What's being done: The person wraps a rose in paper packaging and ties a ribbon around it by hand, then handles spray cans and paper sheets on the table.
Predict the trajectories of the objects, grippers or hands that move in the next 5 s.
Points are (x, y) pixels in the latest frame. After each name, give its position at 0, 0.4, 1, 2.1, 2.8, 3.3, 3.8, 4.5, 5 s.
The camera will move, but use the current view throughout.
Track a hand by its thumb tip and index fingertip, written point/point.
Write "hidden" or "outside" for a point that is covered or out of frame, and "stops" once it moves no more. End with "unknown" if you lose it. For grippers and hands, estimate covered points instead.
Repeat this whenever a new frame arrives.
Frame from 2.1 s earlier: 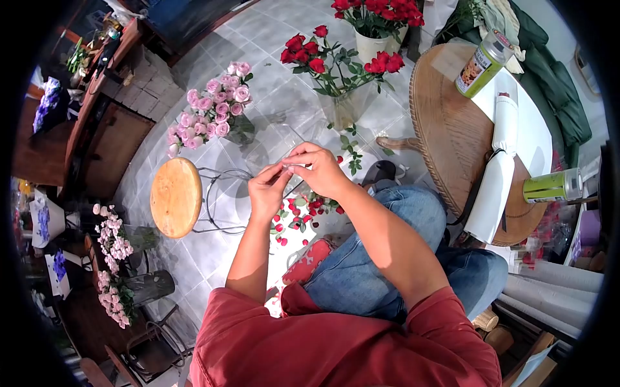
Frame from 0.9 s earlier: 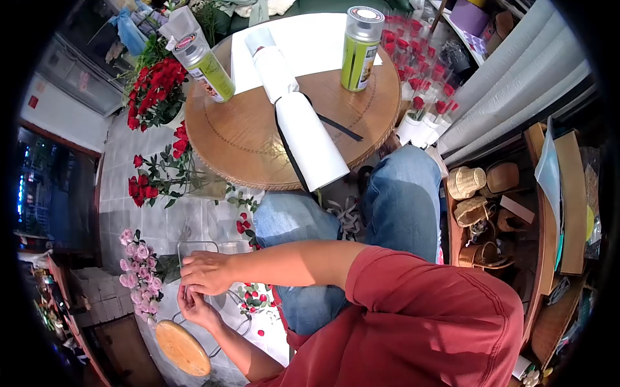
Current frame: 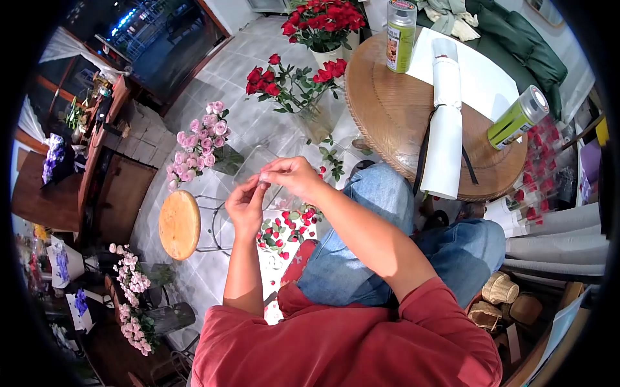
red rose wrapped in white paper: (447, 116) (447, 116) (445, 117) (445, 120) (446, 122) (463, 132) (462, 126) (457, 120) (457, 120)
small clear flower water tube: (263, 179) (298, 187) (366, 202) (408, 225) (411, 220) (411, 218) (419, 221) stops
left hand: (261, 185)/(258, 179) (247, 181)/(237, 170) (370, 208)/(369, 185) (407, 234)/(413, 216) (411, 229)/(416, 210) (412, 224)/(414, 215) (419, 227)/(422, 223) (415, 237)/(414, 216) (317, 200)/(311, 174)
right hand: (265, 175)/(260, 174) (287, 184)/(290, 182) (430, 192)/(422, 191) (422, 196)/(412, 195) (425, 197)/(411, 196) (428, 195)/(412, 196) (431, 198)/(412, 198) (450, 216)/(449, 217) (472, 274)/(498, 260)

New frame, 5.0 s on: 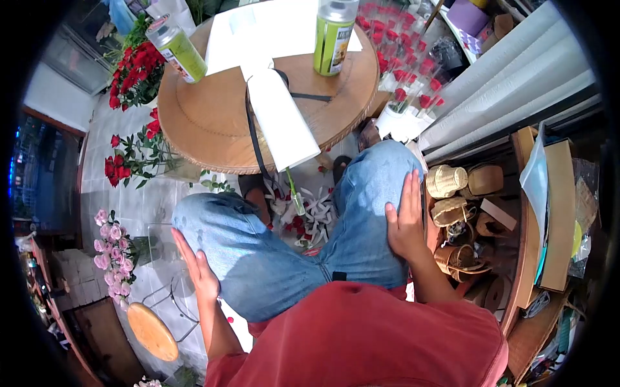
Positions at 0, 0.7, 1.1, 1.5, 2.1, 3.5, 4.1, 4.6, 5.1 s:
red rose wrapped in white paper: (266, 82) (264, 89) (265, 102) (265, 106) (270, 106) (268, 105) (261, 121) (266, 115) (265, 114)
black ribbon: (248, 85) (248, 85) (248, 85) (248, 85) (248, 85) (281, 95) (267, 108) (273, 102) (271, 100)
left hand: (198, 250)/(181, 231) (300, 207)/(300, 205) (291, 206)/(280, 197) (278, 204)/(274, 201) (277, 211)/(274, 203) (232, 119)/(228, 112) (229, 104)/(234, 99) (234, 106)/(239, 115) (231, 99)/(235, 100)
right hand: (391, 205)/(409, 175) (310, 166)/(315, 168) (296, 189)/(300, 186) (291, 199)/(291, 194) (288, 202)/(289, 196) (292, 105)/(295, 90) (319, 94)/(319, 87) (309, 92)/(319, 106) (304, 95)/(301, 89)

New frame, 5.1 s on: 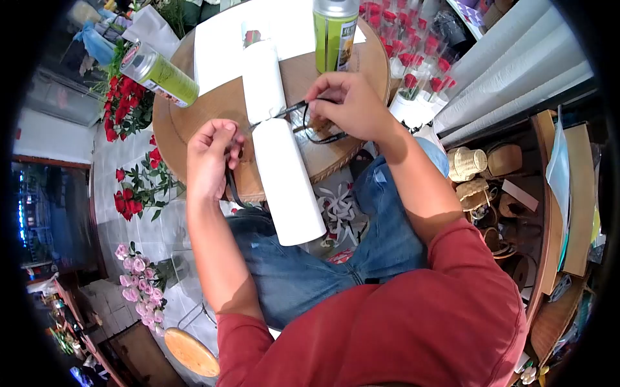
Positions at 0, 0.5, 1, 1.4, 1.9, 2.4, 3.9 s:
red rose wrapped in white paper: (272, 129) (263, 125) (274, 113) (279, 96) (278, 93) (274, 99) (279, 130)
black ribbon: (276, 115) (268, 114) (273, 107) (274, 97) (275, 98) (268, 106) (279, 131)
left hand: (232, 124)/(237, 124) (238, 116)/(226, 137) (236, 128)/(225, 143) (194, 114)/(206, 129) (196, 116)/(202, 135) (195, 125)/(197, 150) (255, 149)/(241, 161)
right hand: (313, 107)/(309, 100) (305, 98)/(316, 114) (313, 67)/(319, 91) (315, 65)/(321, 88) (320, 61)/(345, 79) (321, 65)/(347, 80) (320, 131)/(318, 125)

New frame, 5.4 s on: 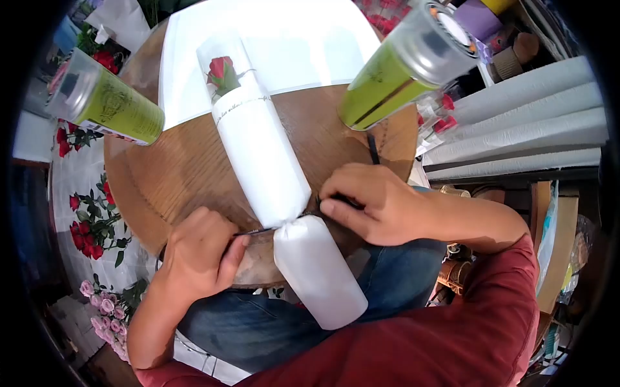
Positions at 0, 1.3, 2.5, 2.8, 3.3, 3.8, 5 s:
red rose wrapped in white paper: (294, 223) (271, 209) stops
black ribbon: (276, 227) (303, 296) (305, 272) (309, 263) (309, 256) (311, 253) (267, 230)
left hand: (244, 242)/(231, 244) (239, 340)/(236, 326) (232, 261)/(227, 237) (279, 289)/(281, 283) (273, 216)/(263, 220) (283, 239)/(280, 224) (174, 258)/(159, 244)
right hand: (327, 207)/(325, 199) (347, 281)/(300, 286) (337, 262)/(304, 270) (325, 235)/(292, 229) (348, 252)/(321, 254) (341, 220)/(317, 216) (357, 179)/(335, 184)

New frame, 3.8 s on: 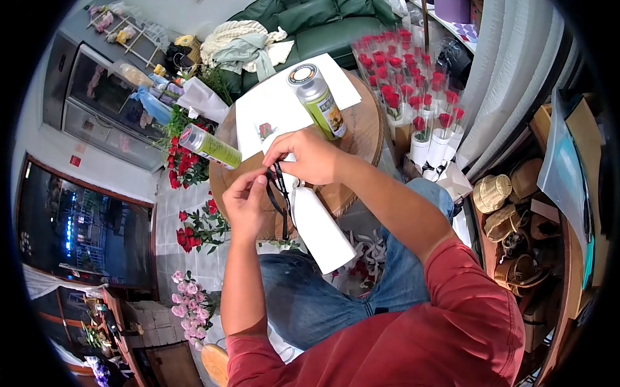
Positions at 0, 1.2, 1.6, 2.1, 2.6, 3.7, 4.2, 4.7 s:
left hand: (267, 179)/(266, 173) (239, 215)/(232, 208) (227, 218)/(230, 216) (217, 208)/(218, 207) (203, 205)/(215, 206) (267, 194)/(268, 201) (263, 196)/(263, 209) (261, 192)/(261, 207)
right hand: (285, 167)/(272, 164) (303, 156)/(298, 161) (318, 148)/(318, 161) (322, 143)/(320, 153) (327, 136)/(324, 144) (291, 176)/(304, 177) (293, 170)/(311, 176) (294, 164)/(310, 172)

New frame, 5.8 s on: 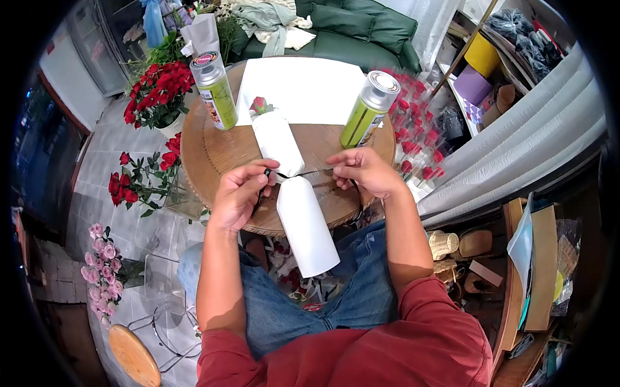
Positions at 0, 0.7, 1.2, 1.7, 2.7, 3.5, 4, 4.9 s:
left hand: (263, 176)/(267, 173) (262, 170)/(265, 171) (277, 176)/(279, 170) (280, 175)/(283, 171) (287, 174)/(286, 168) (286, 174)/(285, 167) (284, 168)/(280, 165) (291, 173)/(289, 175)
right hand: (335, 167)/(330, 164) (348, 164)/(353, 180) (310, 166)/(303, 164) (303, 167)/(301, 164) (308, 166)/(310, 158) (301, 177)/(297, 170) (296, 172)/(297, 164) (295, 168)/(294, 161)

